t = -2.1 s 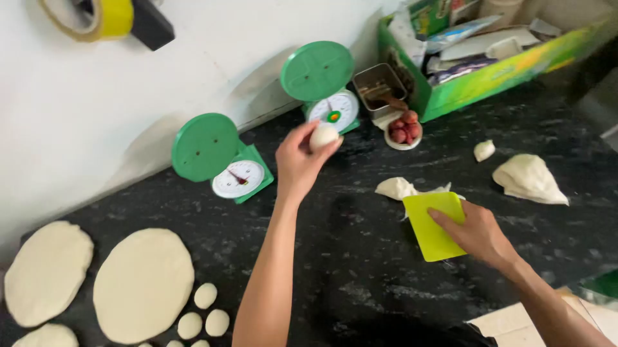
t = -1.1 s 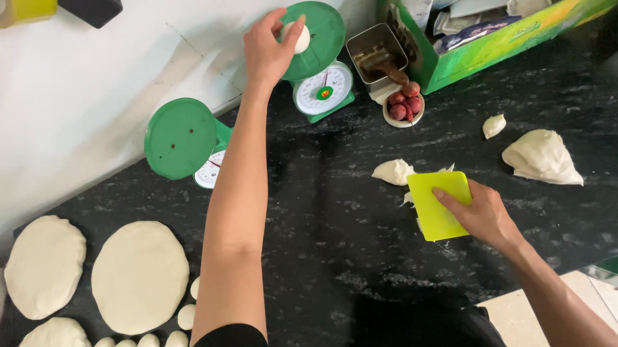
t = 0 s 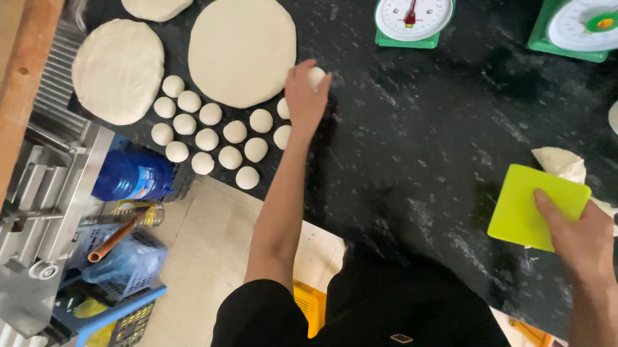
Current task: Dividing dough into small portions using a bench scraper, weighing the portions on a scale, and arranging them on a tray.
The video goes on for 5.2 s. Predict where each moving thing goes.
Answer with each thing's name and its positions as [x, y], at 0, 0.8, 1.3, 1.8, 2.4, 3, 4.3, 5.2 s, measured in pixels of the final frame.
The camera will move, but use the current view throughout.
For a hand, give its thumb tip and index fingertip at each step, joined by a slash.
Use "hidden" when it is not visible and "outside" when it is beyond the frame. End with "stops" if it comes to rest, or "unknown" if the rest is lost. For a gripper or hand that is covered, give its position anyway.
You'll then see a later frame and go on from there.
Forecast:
yellow-green bench scraper: [537, 207] [613, 156] [577, 169] [493, 198] [538, 207] [487, 188] [542, 192] [599, 199]
small dough ball: hidden hidden hidden [473, 193] [430, 152] [477, 210] [424, 171] [325, 108]
ragged piece of dough: [564, 166] [598, 207] [607, 209] [607, 209] [607, 209] [607, 209] [607, 209] [568, 214]
left hand: [328, 78]/[313, 63] [571, 178]/[587, 160] [474, 183]/[469, 147] [487, 206]/[491, 185] [460, 149]/[451, 139] [490, 220]/[497, 206] [441, 183]/[439, 162] [509, 198]/[533, 182]
right hand: [545, 201]/[562, 206] [613, 156]/outside [567, 156]/[586, 174] [493, 192]/[509, 194] [542, 202]/[557, 205] [490, 192]/[493, 189] [544, 182]/[556, 186] [605, 192]/outside

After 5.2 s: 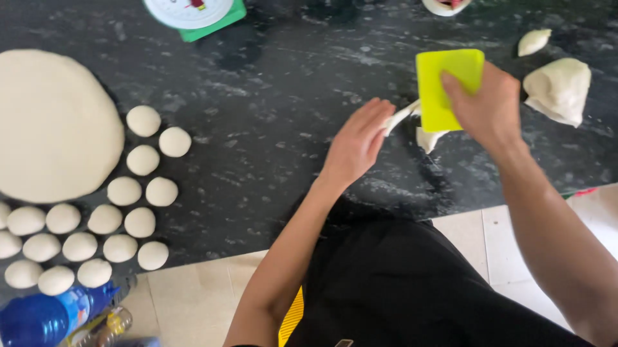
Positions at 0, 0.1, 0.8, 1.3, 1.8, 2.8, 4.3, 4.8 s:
yellow-green bench scraper: [449, 89] [438, 84] [478, 118] [417, 137] [440, 108] [496, 94] [472, 102] [461, 101]
small dough ball: [388, 124] [399, 117] [436, 137] [410, 144] [420, 104] hidden [294, 94] [304, 65]
ragged piece of dough: [427, 130] [430, 129] [460, 95] stops
left hand: [384, 131]/[392, 108] [397, 129]/[401, 106] [433, 139]/[433, 128] [413, 154]/[411, 130] [418, 110]/[424, 86] [380, 138]/[377, 132] [306, 83]/[295, 81] [320, 76]/[306, 54]
right hand: [450, 81]/[459, 75] [442, 75]/[449, 70] [484, 122]/[487, 114] [420, 130]/[424, 125] [450, 98]/[460, 100] [506, 78]/[509, 89] [479, 89]/[482, 94] [469, 89]/[468, 95]

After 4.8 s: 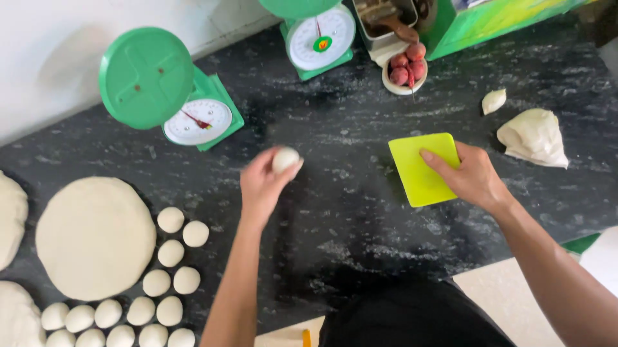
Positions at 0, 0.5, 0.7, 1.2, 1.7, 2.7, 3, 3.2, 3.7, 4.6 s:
yellow-green bench scraper: [426, 169] [454, 166] [451, 166] [447, 167] [467, 167] [413, 192] [449, 188] [449, 195] [426, 201] [452, 183]
small dough ball: [285, 160] outside outside outside [327, 64] [358, 189] [347, 198] [343, 198] [335, 200] [211, 255]
left hand: [296, 169]/[285, 152] outside outside unknown
right hand: [428, 159]/[432, 162] [459, 154]/[464, 164] [455, 154]/[462, 165] [450, 156]/[454, 164] [462, 165]/[481, 167] [406, 190]/[426, 190] [440, 180]/[459, 184] [448, 186]/[460, 186] [420, 198]/[435, 195] [443, 186]/[460, 178]

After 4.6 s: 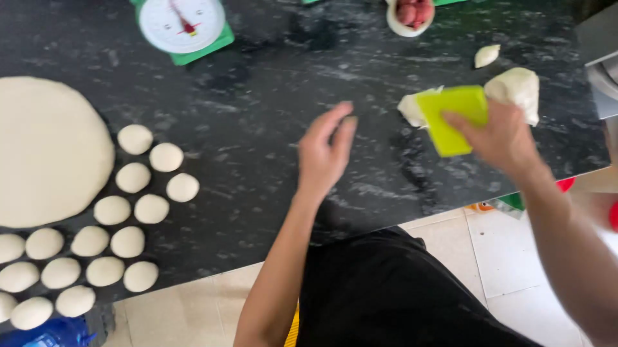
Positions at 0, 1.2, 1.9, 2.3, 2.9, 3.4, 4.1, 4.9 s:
yellow-green bench scraper: [454, 120] [423, 118] [448, 94] [446, 110] [408, 125] [420, 91] [397, 116] [466, 106]
small dough ball: hidden [397, 127] [381, 171] [363, 149] [368, 147] [338, 161] [294, 182] [180, 223]
left hand: [346, 125]/[343, 109] [409, 131]/[401, 113] [390, 160]/[383, 155] [378, 138]/[372, 135] [378, 149]/[372, 138] [380, 124]/[374, 129] [305, 188]/[284, 172] [358, 144]/[355, 125]
right hand: [447, 121]/[461, 116] [420, 113]/[435, 112] [450, 88]/[455, 83] [447, 104]/[454, 102] [414, 125]/[418, 116] [419, 89]/[426, 87] [394, 112]/[404, 106] [461, 101]/[475, 105]

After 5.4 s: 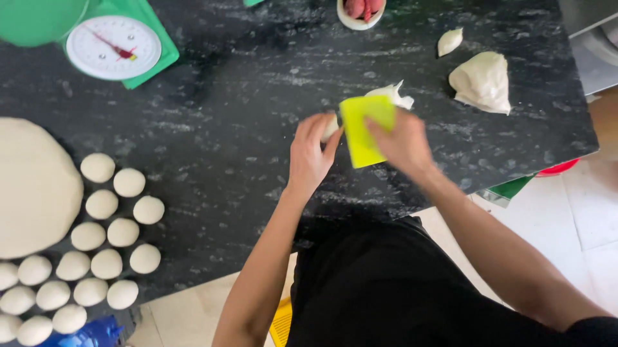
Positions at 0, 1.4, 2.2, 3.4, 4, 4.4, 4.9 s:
yellow-green bench scraper: [368, 129] [355, 123] [407, 120] [405, 121] [406, 121] [406, 121] [499, 57]
small dough ball: [329, 127] [326, 137] [285, 128] outside outside outside outside
left hand: [340, 130]/[334, 110] [333, 137]/[326, 134] [310, 123]/[288, 122] outside outside outside outside
right hand: [369, 125]/[379, 119] [357, 118]/[364, 117] [401, 109]/[414, 122] [410, 114]/[413, 119] [411, 113]/[416, 121] [412, 113]/[415, 120] [495, 58]/[505, 55]

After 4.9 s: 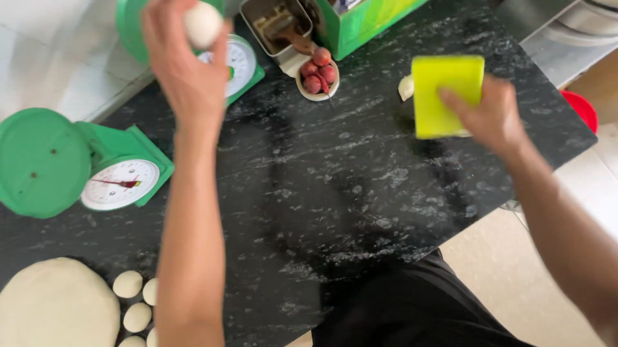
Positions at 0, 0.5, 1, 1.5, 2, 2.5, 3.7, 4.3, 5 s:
yellow-green bench scraper: [447, 96] [407, 70] [353, 187] [434, 160] [418, 170] [355, 183] [416, 106] [367, 203] [342, 168]
small dough ball: [203, 25] [385, 100] [335, 213] [314, 173] [224, 219] [133, 266] [152, 257] stops
large lump of dough: [450, 114] [450, 114] [450, 114] [450, 114] [450, 114] hidden [444, 133] [432, 129] [426, 129]
left hand: [234, 33]/[201, 4] [398, 102]/[387, 88] [353, 205]/[344, 200] [327, 163]/[319, 169] [323, 173]/[315, 180] [143, 266]/[123, 264] [421, 143]/[410, 129] [352, 224]/[337, 204] [338, 231]/[329, 225]
right hand: [443, 98]/[453, 92] [411, 70]/[425, 63] [356, 184]/[367, 183] [426, 160]/[444, 159] [414, 170]/[426, 160] [352, 185]/[367, 178] [425, 120]/[428, 108] [361, 202]/[378, 196] [342, 167]/[348, 156]

